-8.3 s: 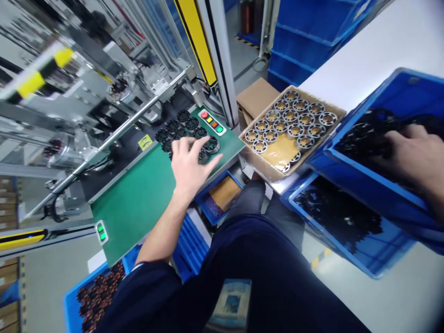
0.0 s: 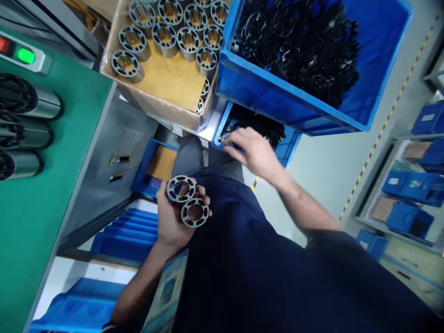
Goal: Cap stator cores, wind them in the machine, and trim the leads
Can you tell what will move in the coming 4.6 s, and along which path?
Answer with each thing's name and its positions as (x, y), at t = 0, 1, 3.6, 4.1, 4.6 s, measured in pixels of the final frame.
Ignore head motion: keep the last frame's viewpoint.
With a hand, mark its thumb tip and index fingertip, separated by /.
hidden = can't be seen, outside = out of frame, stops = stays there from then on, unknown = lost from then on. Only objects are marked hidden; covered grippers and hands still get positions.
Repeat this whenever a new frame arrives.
black plastic end cap: hidden hidden (164, 210) (166, 199) hidden
black plastic end cap: hidden hidden (187, 248) (188, 226) (154, 213)
right hand: (227, 151)/(224, 148) (255, 146)/(250, 135) (160, 243)/(133, 187) (156, 233)/(141, 179) (152, 263)/(162, 196)

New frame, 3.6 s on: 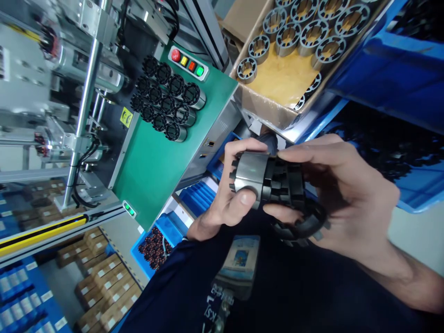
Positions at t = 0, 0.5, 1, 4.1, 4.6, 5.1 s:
steel stator core: hidden hidden hidden (187, 167) (167, 169) (153, 171)
steel stator core: hidden hidden hidden (196, 186) (165, 161) (161, 158)
black plastic end cap: (286, 182) (280, 176) hidden (194, 164) hidden hidden
black plastic end cap: (302, 220) (295, 205) (273, 182) (203, 185) hidden hidden
right hand: (264, 207)/(279, 156) (259, 199)/(269, 153) (253, 218)/(296, 170) unknown

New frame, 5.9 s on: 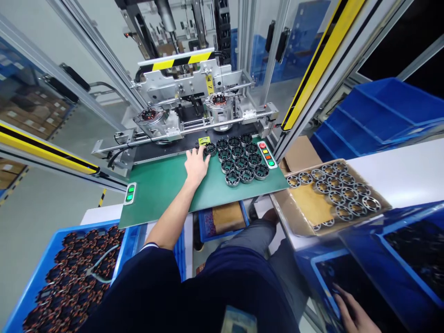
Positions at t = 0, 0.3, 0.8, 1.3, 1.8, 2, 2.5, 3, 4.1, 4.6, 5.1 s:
steel stator core: (293, 181) (293, 181) (293, 181) (293, 181) (294, 181) (294, 181) (295, 181) (322, 202) (309, 248) (325, 251) (326, 256)
steel stator core: (305, 179) (305, 179) (305, 179) (305, 179) hidden hidden hidden (322, 183) (307, 293) (320, 287) (322, 291)
black plastic end cap: hidden hidden hidden hidden hidden hidden hidden outside (364, 277) (348, 269) (348, 274)
black plastic end cap: hidden hidden hidden hidden hidden hidden hidden hidden (394, 310) (384, 309) (386, 318)
left hand: (209, 155)/(205, 148) (209, 156)/(205, 147) (223, 171)/(220, 164) (223, 171)/(218, 161) (310, 191)/(316, 180) (315, 185)/(313, 176) (314, 184)/(313, 176) (326, 193)/(333, 191) (310, 267)/(310, 246) (343, 261)/(332, 236) (347, 266)/(333, 239)
right hand: (334, 298)/(331, 289) (335, 296)/(329, 287) (336, 293)/(327, 286) (340, 301)/(333, 290) (391, 236)/(402, 227) (398, 245)/(412, 236) (407, 254)/(422, 253) outside (346, 306)/(378, 257) (323, 293)/(366, 256) (324, 298)/(370, 263)

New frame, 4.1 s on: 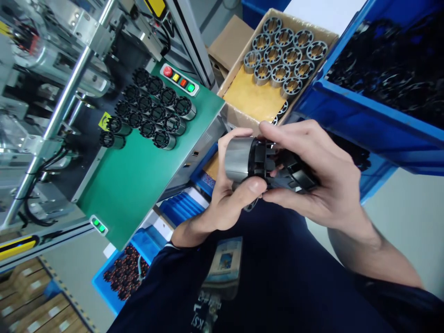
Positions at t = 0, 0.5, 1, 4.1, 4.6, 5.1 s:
steel stator core: (240, 159) (235, 156) (238, 160) hidden (233, 155) (231, 184)
steel stator core: (251, 201) (244, 196) (245, 198) hidden (265, 182) (241, 208)
black plastic end cap: (262, 159) (257, 159) (260, 164) hidden (245, 145) hidden
black plastic end cap: (295, 173) (296, 175) (299, 182) (253, 176) (272, 173) hidden
left hand: (238, 180)/(244, 155) (236, 159)/(247, 130) (241, 162)/(248, 133) unknown
right hand: (261, 200)/(263, 123) (253, 196)/(257, 132) (257, 198)/(264, 136) (252, 193)/(256, 168) (252, 199)/(268, 166) (243, 199)/(248, 184)

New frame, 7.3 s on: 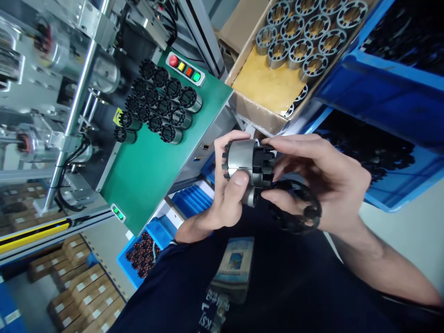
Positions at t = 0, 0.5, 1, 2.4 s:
steel stator core: hidden (251, 167) (243, 158) (186, 186)
steel stator core: hidden (254, 201) (253, 191) (225, 180)
black plastic end cap: (264, 165) (274, 171) (259, 158) (189, 187)
black plastic end cap: (294, 206) (308, 205) (310, 188) (248, 183)
right hand: (259, 198)/(277, 142) (268, 198)/(293, 145) (273, 176)/(268, 143) (254, 202)/(247, 170)

